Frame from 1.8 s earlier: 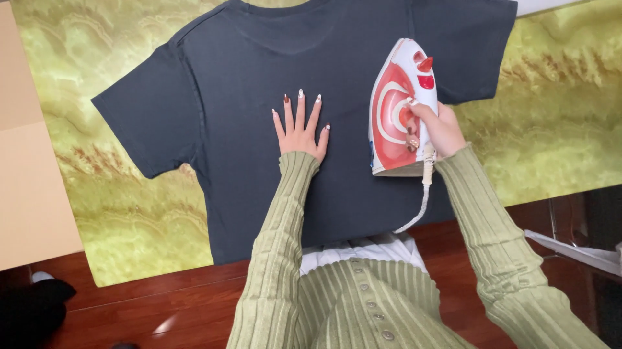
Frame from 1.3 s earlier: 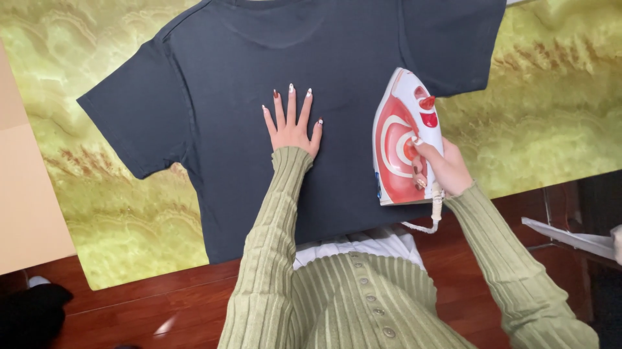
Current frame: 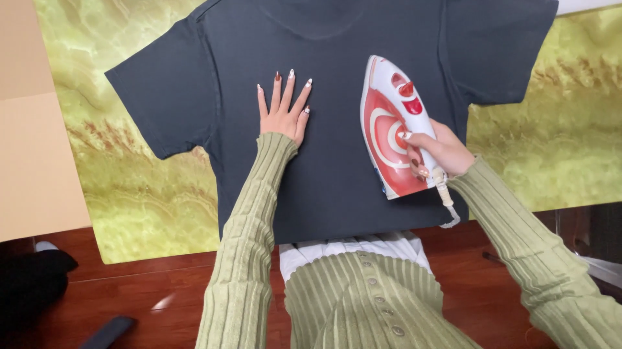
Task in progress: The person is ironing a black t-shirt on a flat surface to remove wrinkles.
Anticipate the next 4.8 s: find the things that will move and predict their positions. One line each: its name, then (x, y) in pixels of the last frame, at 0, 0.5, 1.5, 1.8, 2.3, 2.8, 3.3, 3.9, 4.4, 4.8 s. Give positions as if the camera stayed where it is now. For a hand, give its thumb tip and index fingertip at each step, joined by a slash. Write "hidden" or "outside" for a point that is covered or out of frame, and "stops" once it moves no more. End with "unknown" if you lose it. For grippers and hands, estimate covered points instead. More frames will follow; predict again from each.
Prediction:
red and white steam iron: (397, 131) (382, 203) (308, 145) (252, 140) (257, 80) (222, 74) (265, 129) (291, 235) (302, 220) (389, 206)
left hand: (308, 109)/(311, 84) (308, 107)/(311, 81) (205, 109)/(203, 84) (207, 108)/(201, 83) (191, 103)/(182, 76) (188, 101)/(178, 75) (188, 100)/(177, 73) (194, 101)/(183, 75) (268, 147)/(273, 115) (307, 174)/(309, 147)
right hand: (404, 137)/(404, 139) (398, 238)/(397, 230) (312, 159)/(317, 161) (251, 152)/(256, 152) (262, 81)/(267, 84) (225, 69)/(236, 73) (275, 141)/(283, 134) (304, 272)/(301, 256) (308, 243)/(307, 234) (397, 218)/(398, 222)

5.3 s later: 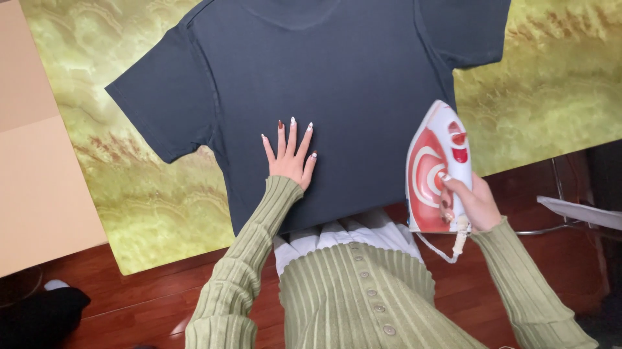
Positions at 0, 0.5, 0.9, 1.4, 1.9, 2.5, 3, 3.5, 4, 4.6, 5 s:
red and white steam iron: (439, 171) (399, 167) (475, 168) (390, 174) (459, 173) (452, 175) (409, 133) (439, 114) (386, 102) (434, 86) (473, 121)
left hand: (316, 155)/(312, 128) (367, 151)/(362, 121) (377, 152)/(378, 126) (351, 156)/(341, 125) (371, 169)/(369, 142) (360, 152)/(357, 123) (357, 119)/(353, 93) (358, 118)/(353, 91) (332, 67)/(328, 41) (347, 67)/(337, 39) (345, 66)/(336, 39)
right hand: (444, 177)/(445, 183) (408, 180)/(406, 180) (490, 179)/(489, 184) (397, 193)/(392, 178) (469, 184)/(471, 191) (455, 192)/(456, 189) (414, 143)/(413, 143) (444, 118)/(441, 121) (387, 113)/(384, 112) (441, 89)/(437, 93) (474, 134)/(470, 132)

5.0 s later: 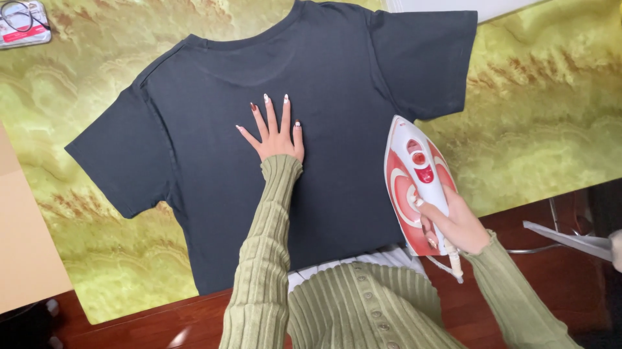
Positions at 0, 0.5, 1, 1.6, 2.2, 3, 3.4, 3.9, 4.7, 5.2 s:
red and white steam iron: (419, 189) (315, 181) (369, 136) (308, 158) (320, 74) (330, 75) (329, 112) (329, 71) (327, 77) (344, 119)
left hand: (298, 124)/(287, 97) (252, 123)/(246, 95) (287, 129)/(278, 103) (258, 114)/(249, 88) stops
right hand: (419, 204)/(417, 199) (313, 199)/(313, 193) (372, 137)/(374, 139) (310, 169)/(312, 171) (318, 63)/(319, 70) (330, 63)/(330, 73) (329, 111)/(331, 113) (330, 56)/(328, 68) (328, 61)/(327, 67) (345, 117)/(346, 122)

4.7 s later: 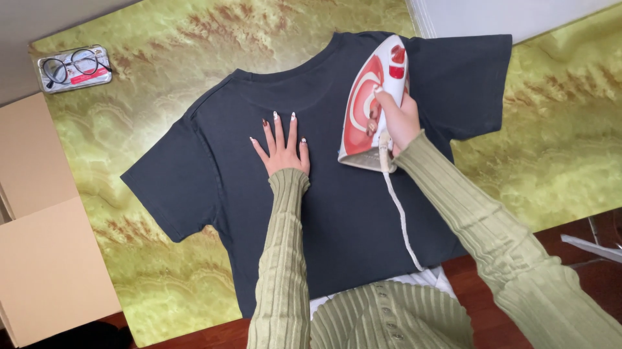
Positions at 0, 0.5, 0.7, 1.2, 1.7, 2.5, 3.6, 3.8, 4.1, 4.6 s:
red and white steam iron: (374, 107) (392, 146) (407, 158) (433, 193) (433, 180) (483, 218) (430, 253) (430, 234) (431, 201) (448, 239)
left hand: (303, 141)/(295, 117) (304, 141)/(294, 117) (304, 141)/(294, 117) (304, 141)/(294, 117) (337, 147)/(337, 121) (348, 142)/(344, 117) (349, 152)/(346, 127) (364, 154)/(366, 132) (409, 151)/(420, 140) (419, 173)/(426, 149)
right hand: (375, 92)/(374, 98) (393, 144)/(393, 148) (411, 158)/(411, 159) (441, 200)/(440, 201) (441, 188)/(438, 186) (490, 235)/(501, 235) (466, 281)/(461, 275) (462, 266)/(441, 245) (459, 219)/(451, 208) (476, 271)/(454, 244)

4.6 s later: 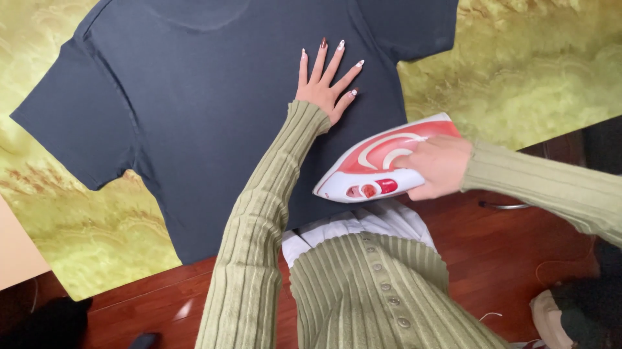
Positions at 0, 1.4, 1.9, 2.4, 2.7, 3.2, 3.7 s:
red and white steam iron: (387, 165) (387, 175) (378, 157) (341, 114) (328, 176) (318, 192) (281, 125)
left hand: (356, 92)/(364, 62) (355, 91)/(364, 60) (292, 67)/(299, 41) (252, 81)/(257, 55) (253, 84)/(257, 57) (224, 80)/(227, 51) (190, 98)/(190, 69)
right hand: (412, 195)/(393, 170) (410, 205)/(396, 180) (400, 177)/(398, 168) (346, 125)/(353, 122) (343, 202)/(334, 171) (341, 216)/(330, 193) (288, 137)/(295, 134)

